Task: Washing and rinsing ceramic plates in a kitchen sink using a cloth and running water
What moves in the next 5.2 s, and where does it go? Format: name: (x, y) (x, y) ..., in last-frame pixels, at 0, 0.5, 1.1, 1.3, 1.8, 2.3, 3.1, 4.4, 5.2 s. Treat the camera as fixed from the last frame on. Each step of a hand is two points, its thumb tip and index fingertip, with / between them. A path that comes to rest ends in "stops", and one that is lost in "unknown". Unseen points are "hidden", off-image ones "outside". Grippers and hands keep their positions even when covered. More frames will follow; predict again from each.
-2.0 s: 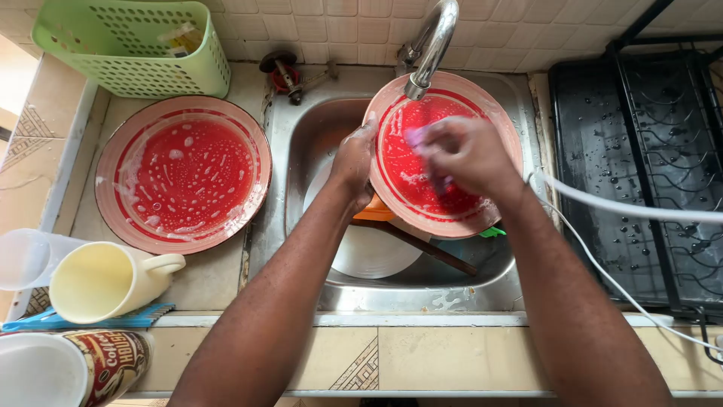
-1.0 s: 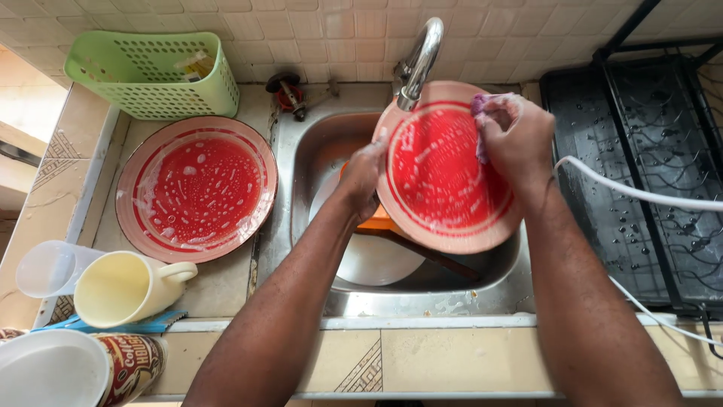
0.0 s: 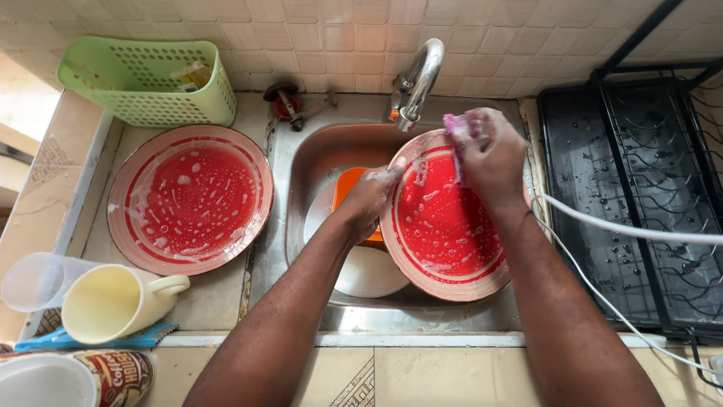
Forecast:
red ceramic plate with pink rim and white underside: (452, 215) (434, 193) (409, 157) (415, 158) (426, 198) (422, 169) (430, 205) (431, 210) (420, 159)
purple dishcloth: (456, 138) (473, 154) (468, 154) (474, 150) (473, 159) (478, 147) (470, 160) (470, 163) (482, 140)
left hand: (408, 163)/(421, 173) (368, 147)/(380, 147) (341, 140)/(345, 128) (357, 151)/(360, 144) (376, 158)/(379, 149) (355, 144)/(350, 140) (385, 161)/(383, 147) (389, 165)/(384, 151) (349, 140)/(358, 136)
right hand: (453, 132)/(465, 119) (483, 136)/(486, 138) (477, 146)/(475, 162) (467, 133)/(465, 131) (463, 152)/(460, 145) (471, 133)/(468, 127) (460, 154)/(457, 146) (459, 149)/(455, 145) (472, 128)/(469, 125)

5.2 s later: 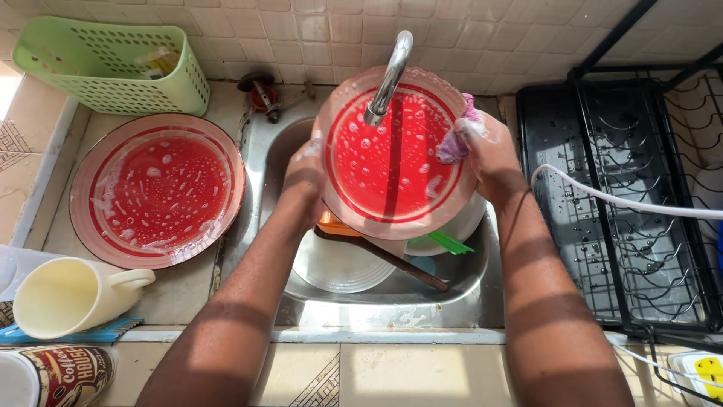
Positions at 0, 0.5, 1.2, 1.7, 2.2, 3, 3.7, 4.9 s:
red ceramic plate with pink rim and white underside: (395, 153) (436, 155) (458, 166) (453, 186) (429, 178) (421, 181) (418, 196) (427, 220)
purple dishcloth: (458, 135) (498, 124) (557, 115) (550, 158) (519, 165) (487, 135) hidden hidden
left hand: (323, 131)/(334, 127) (337, 127)/(391, 182) (397, 189)/(414, 191) (389, 171)/(402, 170) (370, 163)/(381, 155) (387, 172)/(373, 148) (414, 191)/(402, 148) (403, 209)/(399, 190)
right hand: (448, 122)/(445, 119) (489, 113)/(492, 111) (512, 142)/(529, 129) (548, 167)/(533, 153) (530, 161)/(528, 155) (492, 132)/(475, 115) (407, 155)/(413, 131) (390, 186)/(400, 177)

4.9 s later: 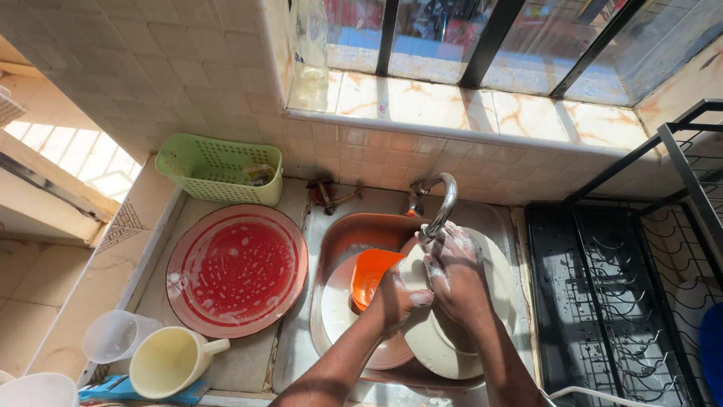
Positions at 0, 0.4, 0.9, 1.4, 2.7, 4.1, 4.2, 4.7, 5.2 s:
red ceramic plate with pink rim and white underside: (454, 302) (452, 309) (434, 363) (421, 348) (418, 351) (391, 335) (393, 336) (394, 350) (407, 350)
left hand: (436, 292)/(431, 274) (432, 297)/(424, 272) (397, 370)/(387, 322) (397, 361)/(377, 323) (397, 361)/(379, 331) (369, 344)/(349, 324) (371, 342)/(350, 319) (366, 353)/(350, 331) (376, 363)/(366, 333)
right hand: (427, 272)/(433, 264) (484, 246)/(488, 238) (372, 319)/(363, 298) (425, 288)/(414, 254) (362, 296)/(365, 286) (414, 259)/(416, 256) (407, 252)/(407, 247) (372, 278)/(362, 265) (326, 319)/(332, 312)

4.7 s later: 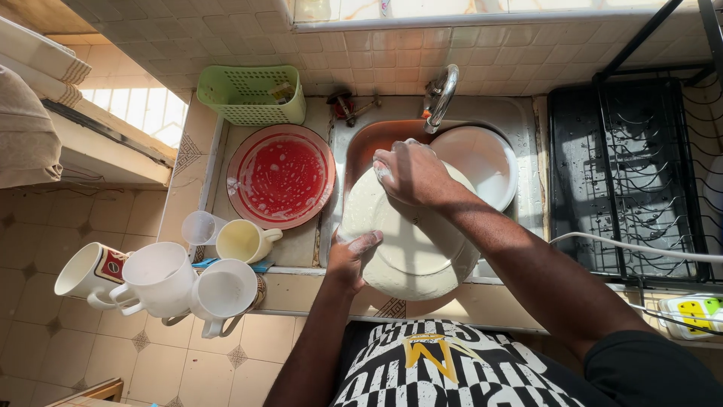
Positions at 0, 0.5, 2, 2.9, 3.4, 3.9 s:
red ceramic plate with pink rim and white underside: (411, 230) (423, 230) (422, 235) (420, 235) (420, 240) (427, 251)
left hand: (388, 232)/(376, 219) (398, 240)/(389, 221) (406, 235)/(391, 223) (400, 239)/(384, 223) (401, 252)/(364, 241) (404, 252)/(370, 234)
right hand: (387, 173)/(381, 166) (356, 210)/(360, 206) (382, 176)/(391, 181) (364, 207)/(364, 197) (443, 175)/(441, 175) (390, 194)/(403, 204)

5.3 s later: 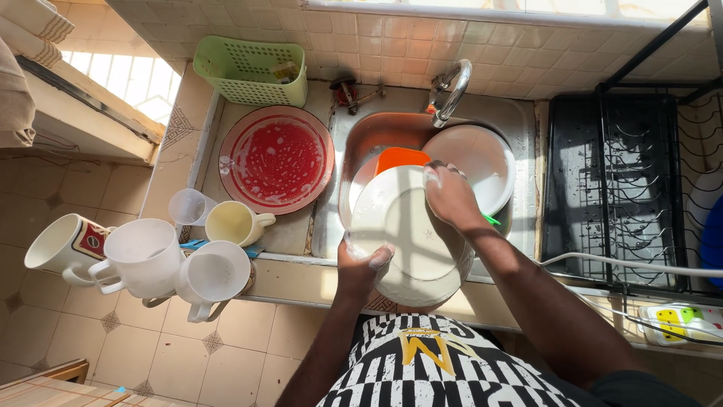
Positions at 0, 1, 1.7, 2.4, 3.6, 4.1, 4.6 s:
left hand: (386, 240)/(349, 233) (395, 242)/(384, 236) (382, 250)/(368, 241) (390, 240)/(384, 233) (393, 246)/(367, 236) (393, 253)/(367, 238) (371, 239)/(376, 242)
right hand: (428, 170)/(428, 169) (387, 227)/(405, 190) (352, 253)/(365, 194) (380, 281)/(386, 228) (472, 192)/(468, 183) (392, 182)/(397, 176) (382, 192)/(393, 193)

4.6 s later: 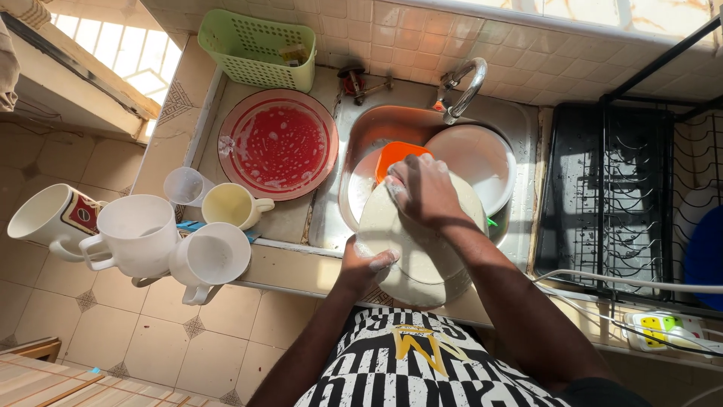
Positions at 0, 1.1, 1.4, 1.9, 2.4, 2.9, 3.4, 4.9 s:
purple dishcloth: hidden (455, 178) (414, 176) hidden hidden hidden hidden hidden
right hand: (389, 185)/(399, 186) (426, 195)/(439, 166) (388, 203)/(396, 167) (373, 193)/(378, 188) (446, 181)/(443, 175) (421, 174)/(416, 166) (384, 211)/(379, 193) (383, 271)/(411, 230)

